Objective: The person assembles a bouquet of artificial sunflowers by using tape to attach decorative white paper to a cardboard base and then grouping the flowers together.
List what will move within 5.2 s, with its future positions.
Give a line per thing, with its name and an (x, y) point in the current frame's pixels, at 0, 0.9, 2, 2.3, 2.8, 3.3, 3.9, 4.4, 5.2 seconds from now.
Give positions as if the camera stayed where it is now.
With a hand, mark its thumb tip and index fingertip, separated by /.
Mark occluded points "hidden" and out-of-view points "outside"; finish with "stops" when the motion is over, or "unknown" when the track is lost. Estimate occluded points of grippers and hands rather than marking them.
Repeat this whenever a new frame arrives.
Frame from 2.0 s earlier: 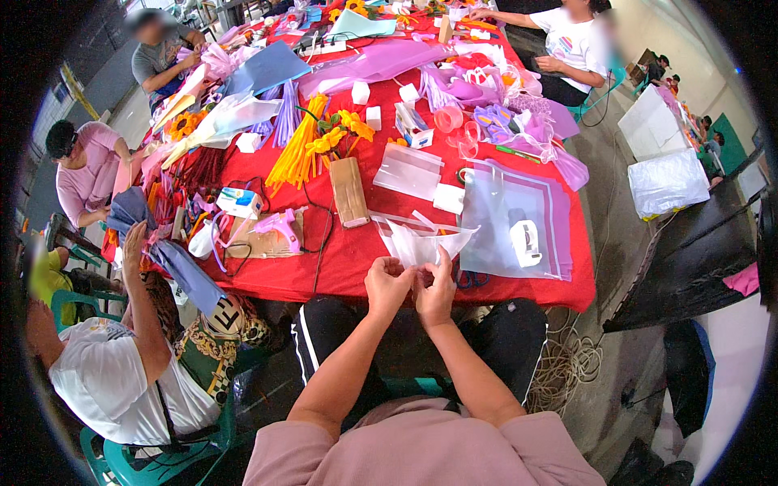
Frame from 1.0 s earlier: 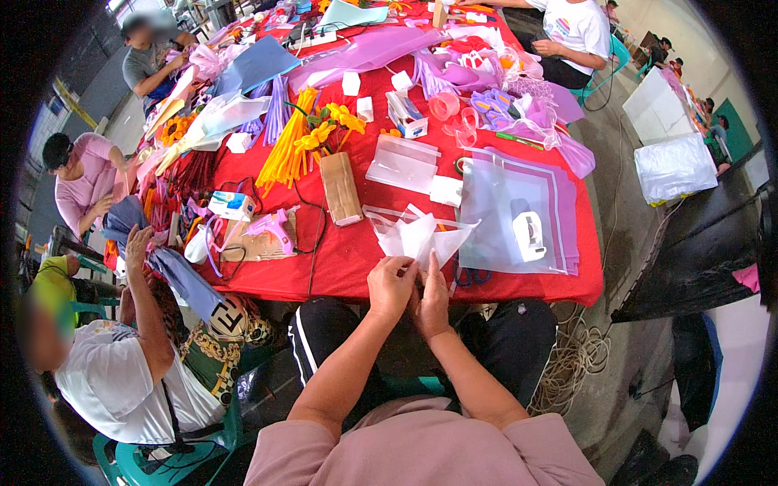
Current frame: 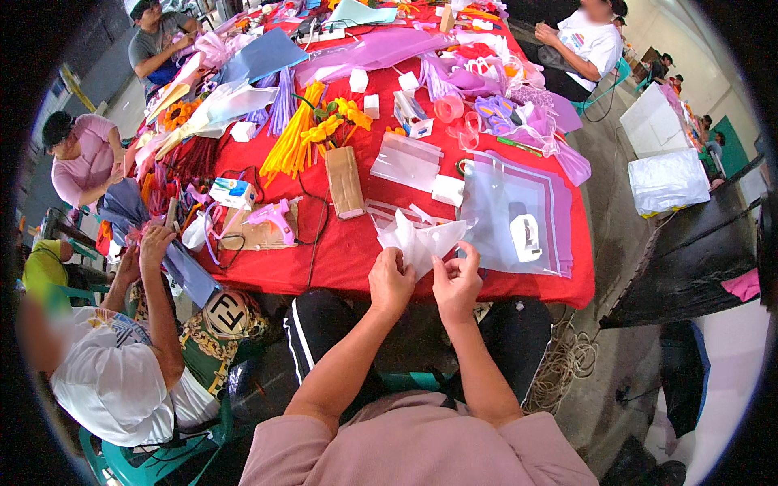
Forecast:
translucent white wrapping paper: (419, 239) (401, 243) (424, 259) stops
white tape dispenser: (525, 238) (525, 238) (525, 238) (525, 238) (525, 238) (525, 238) (538, 241) (533, 257) (532, 263)
left hand: (409, 267)/(399, 258) (407, 281)/(356, 261) (517, 323)/(523, 309) (509, 311)/(516, 305) (506, 285)/(520, 281) (511, 260)/(532, 256) (523, 240)/(535, 226) (537, 275)/(515, 252) (519, 287)/(516, 286)
right hand: (438, 260)/(464, 243) (569, 317)/(546, 268) (583, 351)/(565, 284) (577, 351)/(555, 287) (553, 319)/(541, 311) (547, 325)/(546, 329) (535, 325)/(535, 328) (540, 326)/(540, 329) (561, 309)/(553, 307)

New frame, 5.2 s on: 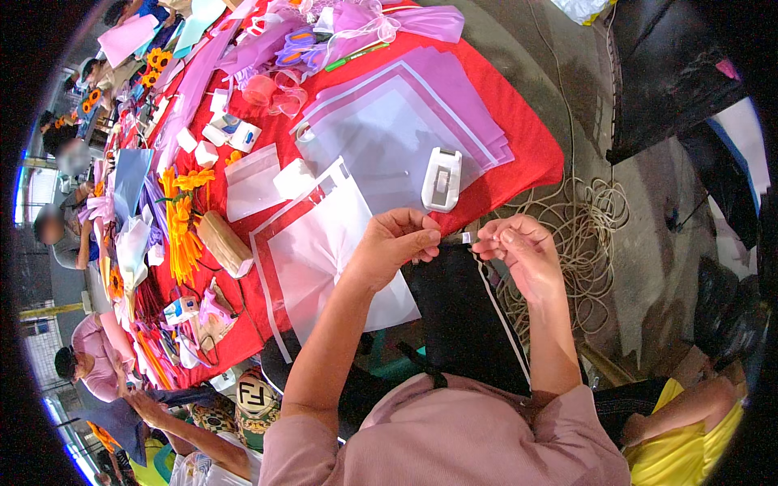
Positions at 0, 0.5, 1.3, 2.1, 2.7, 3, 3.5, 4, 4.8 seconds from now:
translucent white wrapping paper: (331, 258) (331, 258) (331, 258) (320, 270) (301, 265) (318, 246) (310, 256) (318, 238) (318, 234)
strip of clear tape: (457, 243) (459, 211) hidden hidden hidden hidden hidden hidden hidden
left hand: (434, 230)/(433, 228) (427, 195)/(415, 183) (267, 265)/(255, 249) (236, 368)/(227, 363) (301, 312)/(258, 321) (313, 308)/(297, 317) (310, 287)/(302, 298) (319, 288)/(302, 287) (322, 284)/(303, 283)
right hand: (506, 229)/(495, 230) (479, 217)/(476, 222) (480, 254)/(478, 246) (386, 281)/(396, 289) (306, 242)/(331, 251) (313, 215)/(337, 220) (334, 256)/(337, 231) (337, 261)/(365, 233) (344, 260)/(346, 243)

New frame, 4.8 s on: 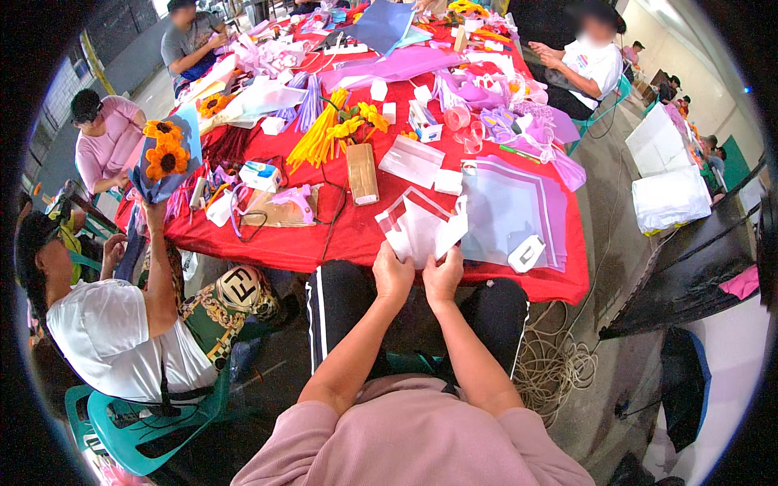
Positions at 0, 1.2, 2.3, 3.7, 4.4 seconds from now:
translucent white wrapping paper: (422, 228) (426, 225) (425, 225) (426, 223) (403, 205)
left hand: (408, 257)/(394, 246) (413, 249)/(409, 251) (416, 250)/(408, 259) (415, 254)/(404, 248) (408, 253)/(403, 238)
right hand: (433, 255)/(445, 246) (426, 252)/(430, 252) (429, 247)/(434, 248) (424, 251)/(432, 252) (424, 252)/(417, 246)

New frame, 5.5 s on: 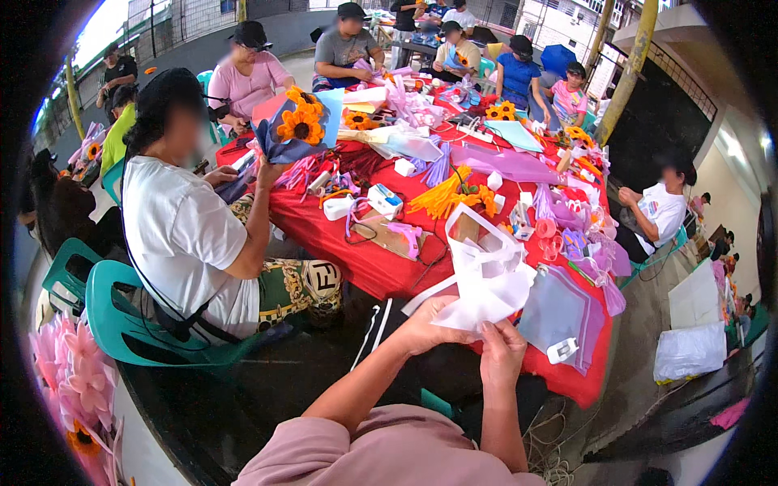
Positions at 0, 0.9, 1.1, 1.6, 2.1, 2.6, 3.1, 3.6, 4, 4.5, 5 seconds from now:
translucent white wrapping paper: (484, 279) (462, 266) (455, 262) (450, 259) (473, 273) (491, 290) (489, 296) (489, 299) (475, 307) (475, 258) (480, 224)
left hand: (474, 337)/(480, 314) (468, 307)/(470, 298) (462, 299)/(465, 295) (455, 295)/(456, 290) (472, 314)/(472, 309) (484, 329)/(483, 323) (484, 331)/(480, 318) (481, 330)/(480, 315) (466, 333)/(465, 327) (464, 278)/(464, 273) (468, 238)/(465, 231)
right hand: (484, 324)/(483, 323) (473, 307)/(476, 300) (466, 303)/(469, 297) (463, 302)/(472, 302) (481, 317)/(480, 320) (496, 328)/(494, 338) (492, 334)/(488, 337) (483, 336)/(486, 324) (467, 336)/(469, 326) (467, 284)/(468, 277) (471, 242)/(473, 240)

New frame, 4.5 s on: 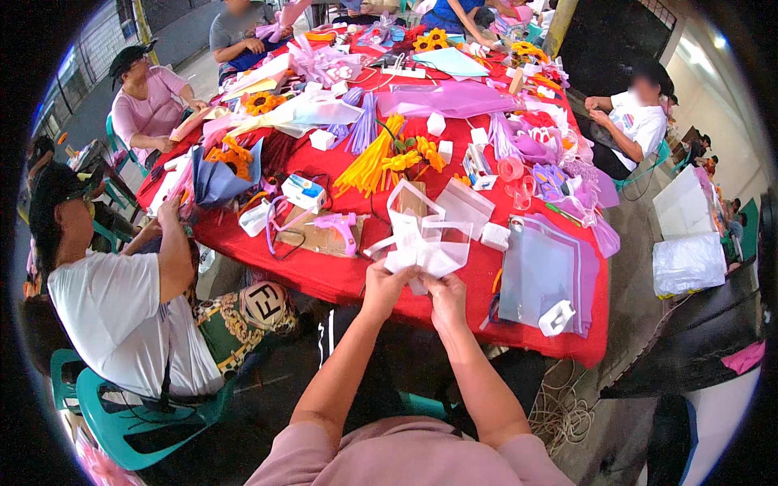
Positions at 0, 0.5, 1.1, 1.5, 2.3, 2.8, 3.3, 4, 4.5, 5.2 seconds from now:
translucent white wrapping paper: (425, 239) (426, 186) (422, 183) (430, 188) (436, 292) (435, 318) (429, 314) (430, 313) (427, 229) (415, 182)
left hand: (416, 269)/(416, 261) (414, 208)/(409, 199) (415, 203)/(410, 195) (419, 212)/(419, 202) (424, 320)/(424, 308) (427, 349)/(428, 343) (424, 343)/(426, 337) (423, 340)/(425, 335) (419, 254)/(419, 244) (408, 199)/(405, 192)
right hand: (423, 274)/(423, 264) (419, 212)/(422, 208) (419, 209)/(423, 204) (428, 217)/(432, 209) (433, 329)/(434, 315) (431, 357)/(432, 343) (441, 352)/(445, 342) (444, 344)/(446, 335) (436, 251)/(440, 243) (422, 197)/(425, 197)

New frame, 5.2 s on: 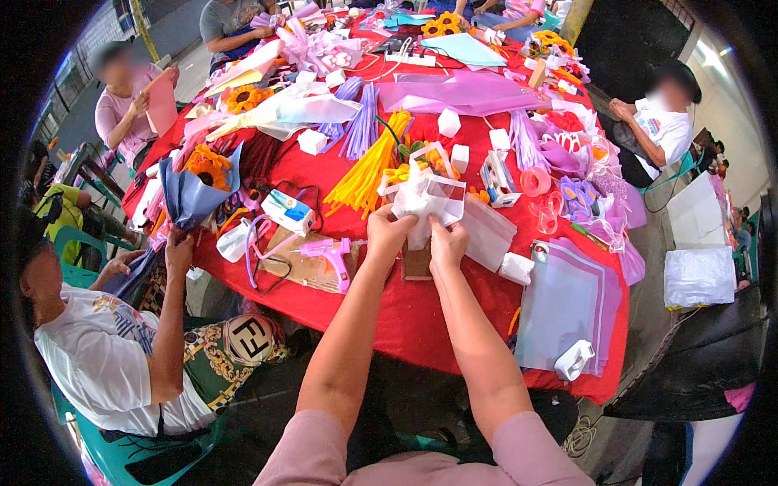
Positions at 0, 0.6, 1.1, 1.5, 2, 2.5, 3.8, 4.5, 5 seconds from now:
translucent white wrapping paper: (423, 197) (458, 221) (498, 334) (496, 408) (511, 461) (502, 478) (459, 448) outside outside
sunflower bunch with cardboard base: (419, 200) (452, 188) (511, 278) (519, 360) (539, 429) (532, 438) (476, 435) (475, 432) (478, 449)
left hand: (415, 218)/(411, 209) (434, 241)/(427, 220) (471, 349)/(455, 307) (468, 418)/(463, 391) (474, 477)/(476, 453) outside/(470, 446) (323, 435)/(405, 407) outside outside
right hand: (431, 216)/(435, 214) (462, 243)/(465, 236) (501, 365)/(514, 350) (504, 425)/(526, 403) (476, 473)/(500, 440) (476, 480)/(505, 452) (434, 478)/(459, 450) (439, 485)/(469, 452) outside/(467, 470)

